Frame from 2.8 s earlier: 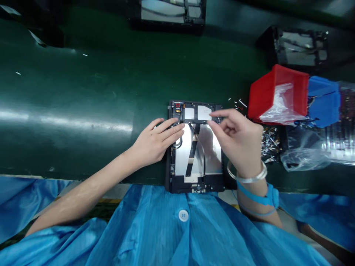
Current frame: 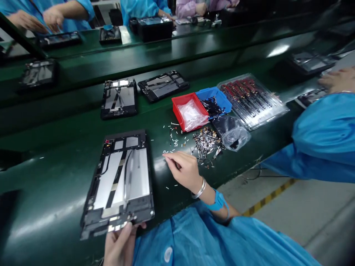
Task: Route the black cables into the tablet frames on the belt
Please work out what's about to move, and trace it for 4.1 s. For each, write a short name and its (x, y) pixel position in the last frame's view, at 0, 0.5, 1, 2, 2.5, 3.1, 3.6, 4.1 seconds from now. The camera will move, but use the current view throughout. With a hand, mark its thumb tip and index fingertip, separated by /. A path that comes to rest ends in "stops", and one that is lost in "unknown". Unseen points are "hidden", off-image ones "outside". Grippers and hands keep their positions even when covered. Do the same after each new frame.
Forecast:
black tablet frame: (121, 181) (144, 179) (146, 181) (151, 185) stops
thin black cable: hidden hidden hidden (145, 153) (152, 154) (154, 154) (132, 170) (120, 200)
left hand: (129, 225)/(133, 220) (162, 254)/(173, 223) (130, 143)/(130, 142) (156, 154)/(160, 154) (158, 153)/(161, 156) (158, 153)/(161, 156) (134, 165)/(143, 168) (120, 217)/(123, 203)
right hand: (168, 156)/(161, 158) (234, 113)/(230, 111) (212, 105)/(209, 107) (156, 149)/(152, 151) (162, 144)/(158, 146) (182, 127)/(178, 127) (147, 157)/(143, 163) (128, 186)/(128, 181)

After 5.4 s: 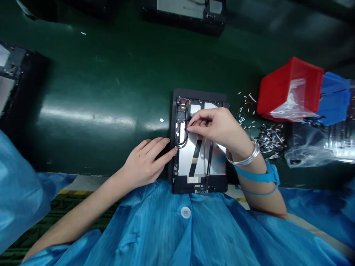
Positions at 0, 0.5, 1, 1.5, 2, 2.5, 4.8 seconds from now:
thin black cable: (184, 142) (186, 137) (187, 136) (191, 141) (188, 136) (185, 141) hidden
left hand: (164, 157)/(174, 149) (177, 162)/(184, 145) (179, 163)/(185, 146) (177, 146)/(188, 134) (182, 154)/(187, 139) (168, 154)/(174, 132) unknown
right hand: (187, 128)/(190, 129) (187, 128)/(188, 129) (187, 126)/(186, 126) (228, 131)/(225, 133) (195, 127)/(189, 129) (242, 140)/(243, 137) (232, 119)/(219, 123)

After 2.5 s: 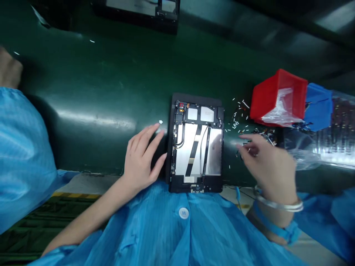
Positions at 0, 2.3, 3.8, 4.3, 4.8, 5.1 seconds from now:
black tablet frame: (136, 9) hidden (206, 133) stops
right hand: (235, 141)/(237, 139) (226, 122)/(215, 125) (255, 129)/(250, 132) (280, 171)/(273, 168) (276, 169)/(270, 167) (273, 167)/(268, 168)

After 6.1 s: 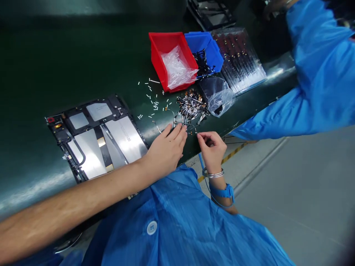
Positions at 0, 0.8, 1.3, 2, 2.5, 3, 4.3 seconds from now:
right hand: (198, 134)/(196, 136) (191, 135)/(190, 136) (187, 143)/(185, 135) (189, 144)/(184, 134) (190, 134)/(188, 136) (191, 137)/(187, 133) (189, 140)/(188, 133)

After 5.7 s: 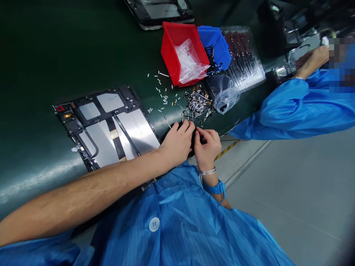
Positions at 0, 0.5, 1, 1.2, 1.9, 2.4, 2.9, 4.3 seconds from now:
left hand: (192, 147)/(191, 128) (191, 146)/(191, 129) (192, 147)/(192, 128) (192, 147)/(192, 128) (188, 134)/(190, 118) (183, 141)/(189, 132) (185, 108)/(190, 101) (153, 77)/(153, 71)
right hand: (198, 131)/(195, 129) (198, 134)/(194, 129) (199, 134)/(194, 128) (198, 135)/(193, 129) (202, 131)/(199, 131) (199, 130)/(195, 131) (224, 120)/(220, 123) (178, 51)/(165, 48)

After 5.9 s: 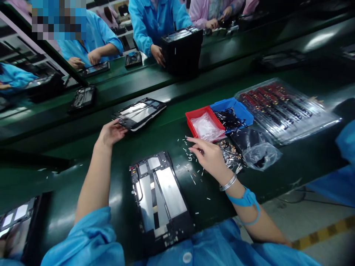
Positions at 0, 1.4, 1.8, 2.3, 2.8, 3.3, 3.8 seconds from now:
black tablet frame: (140, 113) (171, 191) stops
thin black cable: (189, 145) (140, 203) (143, 201) (145, 197) (147, 195) (146, 190) (145, 190)
left hand: (124, 119)/(127, 122) (128, 236)/(131, 226) (140, 227)/(141, 210) (143, 227)/(143, 207) (147, 230)/(148, 203) (145, 228)/(151, 203) (144, 228)/(150, 202)
right hand: (191, 146)/(185, 143) (135, 196)/(141, 192) (136, 196)/(142, 193) (143, 189)/(146, 188) (146, 186)/(148, 187) (146, 184)/(147, 185) (146, 182)/(146, 183)

